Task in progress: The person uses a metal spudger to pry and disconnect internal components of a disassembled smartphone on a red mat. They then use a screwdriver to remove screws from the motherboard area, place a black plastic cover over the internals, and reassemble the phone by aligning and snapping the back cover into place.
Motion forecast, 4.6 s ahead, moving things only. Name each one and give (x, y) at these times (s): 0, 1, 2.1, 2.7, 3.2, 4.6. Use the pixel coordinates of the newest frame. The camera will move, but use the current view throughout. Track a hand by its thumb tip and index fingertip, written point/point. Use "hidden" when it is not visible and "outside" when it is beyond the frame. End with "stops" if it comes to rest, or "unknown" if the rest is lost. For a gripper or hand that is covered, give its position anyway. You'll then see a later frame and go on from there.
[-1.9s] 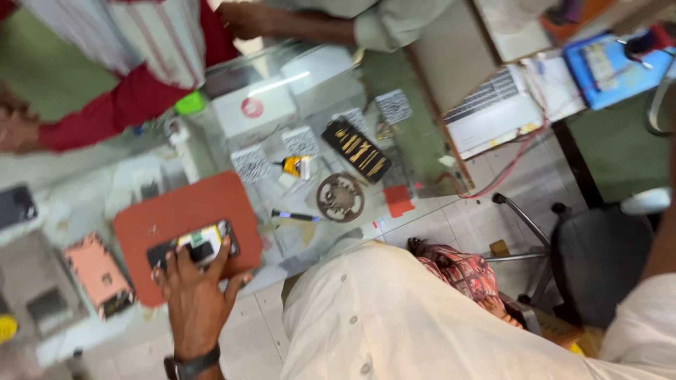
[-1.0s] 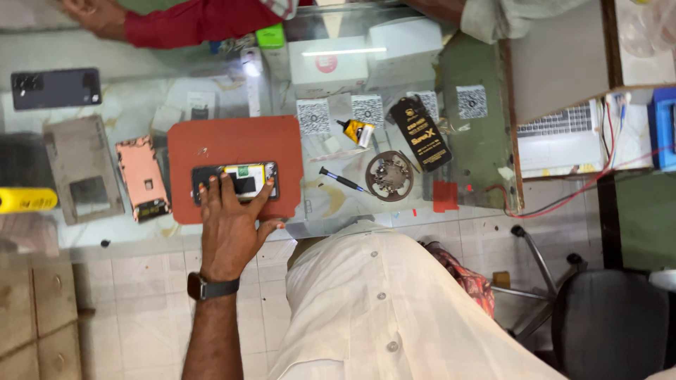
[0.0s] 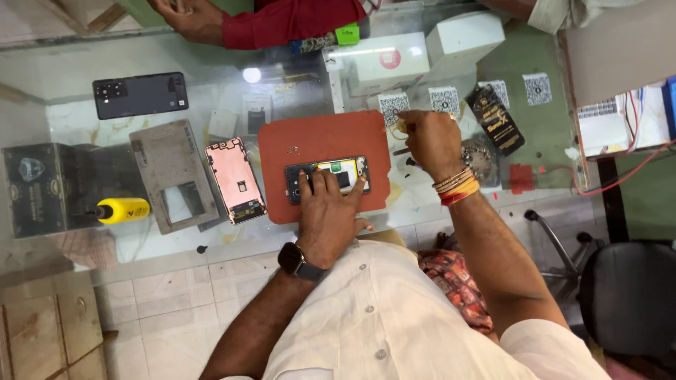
thin tan rubber band: (401, 126) (405, 150) hidden hidden (395, 181) hidden
left hand: (373, 226)/(362, 175) (409, 161)/(399, 141) outside/(393, 357) (309, 216)/(309, 211) (391, 189)/(387, 178) (334, 178)/(331, 152)
right hand: (410, 126)/(401, 111) (410, 142)/(415, 139) (416, 139)/(420, 140) (428, 134)/(429, 134) (404, 176)/(408, 177) (360, 195)/(356, 148)

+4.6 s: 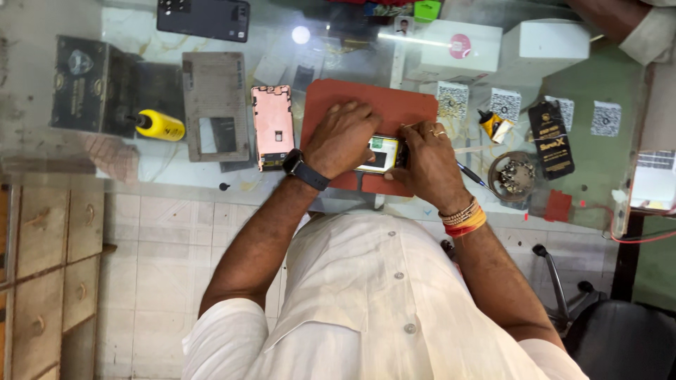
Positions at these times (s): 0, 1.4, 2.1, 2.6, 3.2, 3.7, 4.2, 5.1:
opened black smartphone: (370, 152) (389, 154) (386, 149) (366, 122) (394, 149) (405, 160) (404, 163) (335, 32)
thin tan rubber band: hidden hidden hidden hidden (410, 166) (418, 153) (417, 157) (411, 117)
left hand: (368, 154)/(373, 127) (345, 146)/(327, 118) (387, 142)/(389, 143) (364, 127)/(359, 114) (390, 155)/(389, 139) (396, 171)/(397, 154) (391, 174)/(396, 152) (323, 16)/(323, 1)
right hand: (389, 178)/(400, 129) (406, 166)/(414, 158) (407, 167)/(411, 161) (407, 182)/(413, 162) (382, 192)/(406, 127) (388, 192)/(416, 102) (390, 190)/(409, 115) (484, 193)/(467, 194)

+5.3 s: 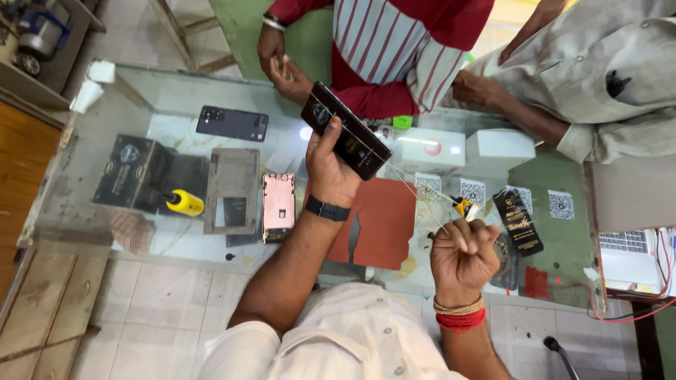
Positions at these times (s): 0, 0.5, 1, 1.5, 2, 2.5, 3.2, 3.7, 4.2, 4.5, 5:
opened black smartphone: (346, 131) (363, 161) (390, 206) (368, 194) (371, 214) (369, 225) (371, 228) (356, 224) (325, 214) (338, 213) (359, 227)
left hand: (335, 120)/(332, 105) (370, 165)/(362, 144) (395, 214)/(396, 189) (367, 195)/(367, 179) (353, 203)/(355, 180) (340, 200)/(338, 173) (346, 216)/(348, 181) (352, 233)/(352, 222) (325, 216)/(324, 207) (334, 214)/(341, 207) (355, 227)/(364, 222)
right hand: (484, 233)/(492, 232) (399, 228)/(415, 160) (390, 212)/(409, 163) (389, 227)/(405, 203) (387, 232)/(391, 226) (383, 238)/(386, 230) (383, 232)/(385, 229) (426, 213)/(433, 192) (438, 212)/(439, 210) (445, 199)/(447, 201) (389, 222)/(392, 222)

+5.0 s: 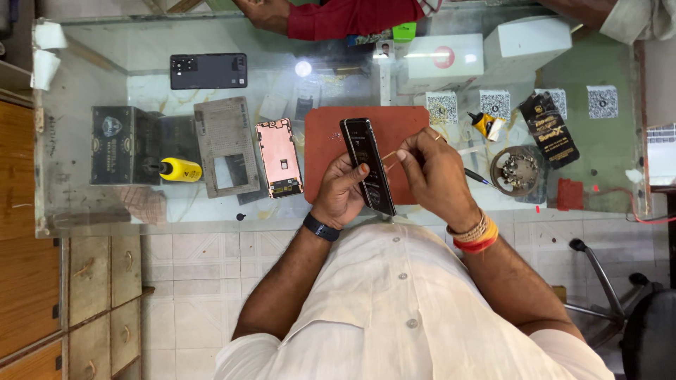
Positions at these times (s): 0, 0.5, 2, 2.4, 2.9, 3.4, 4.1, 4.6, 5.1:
opened black smartphone: (369, 167) (363, 146) (330, 54) (344, 45) (399, 120) (397, 136) (407, 174) (411, 176) (374, 146)
thin tan rubber band: (390, 159) (405, 148) (429, 134) (426, 122) (421, 105) hidden hidden hidden hidden
left hand: (365, 167)/(373, 159) (363, 145)/(368, 137) (326, 49)/(323, 35) (335, 40)/(331, 23) (400, 128)/(397, 102) (401, 146)/(402, 124) (409, 183)/(410, 159) (408, 183)/(404, 163) (366, 146)/(367, 133)
right hand: (401, 156)/(405, 155) (449, 144)/(436, 136) (490, 188)/(477, 196) (526, 122)/(535, 108) (398, 152)/(426, 58) (414, 135)/(421, 122) (453, 125)/(445, 147) (481, 143)/(454, 148) (392, 178)/(402, 147)

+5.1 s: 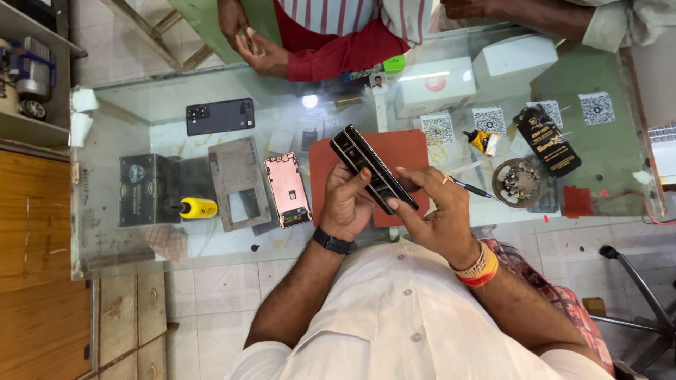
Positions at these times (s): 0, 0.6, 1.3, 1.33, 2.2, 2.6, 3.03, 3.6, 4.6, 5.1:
opened black smartphone: (374, 171) (380, 179) (372, 171) (372, 171) (327, 170) (349, 172) (400, 176) (372, 167) (408, 175) (391, 138)
thin tan rubber band: hidden hidden hidden hidden hidden hidden (419, 169) (425, 160) (424, 151) (426, 148)
left hand: (367, 171)/(367, 159) (370, 181)/(369, 157) (368, 176)/(364, 143) (368, 177)/(364, 143) (322, 177)/(319, 167) (343, 176)/(341, 162) (391, 179)/(398, 170) (368, 169)/(372, 159) (403, 180)/(403, 173) (381, 140)/(382, 130)
right hand: (393, 200)/(399, 171) (394, 192)/(396, 184) (389, 199)/(391, 185) (390, 199)/(392, 186) (470, 162)/(472, 157) (463, 153)/(464, 152) (421, 170)/(423, 170) (510, 144)/(506, 165) (396, 183)/(409, 106) (423, 183)/(405, 163)

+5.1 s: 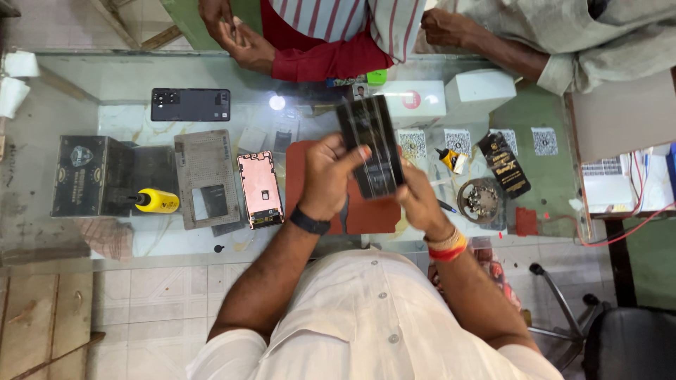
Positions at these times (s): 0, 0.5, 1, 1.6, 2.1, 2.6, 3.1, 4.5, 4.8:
opened black smartphone: (372, 147) (348, 88) (353, 106) (405, 174) (401, 177) (399, 188) (391, 177) (355, 205) (339, 212)
thin tan rubber band: (406, 160) (408, 158) (410, 156) (446, 160) (425, 161) hidden hidden hidden hidden
left hand: (362, 148)/(363, 139) (331, 93)/(332, 84) (345, 117)/(341, 104) (397, 181)/(401, 169) (389, 190)/(389, 180) (383, 191)/(393, 183) (361, 176)/(365, 155) (354, 198)/(351, 192) (336, 201)/(335, 197)
right hand: (400, 193)/(382, 173) (483, 186)/(491, 175) (450, 170)/(425, 113) (418, 180)/(431, 127) (399, 180)/(406, 148) (434, 222)/(427, 175) (402, 206)/(397, 195) (366, 198)/(373, 183) (380, 197)/(387, 182)

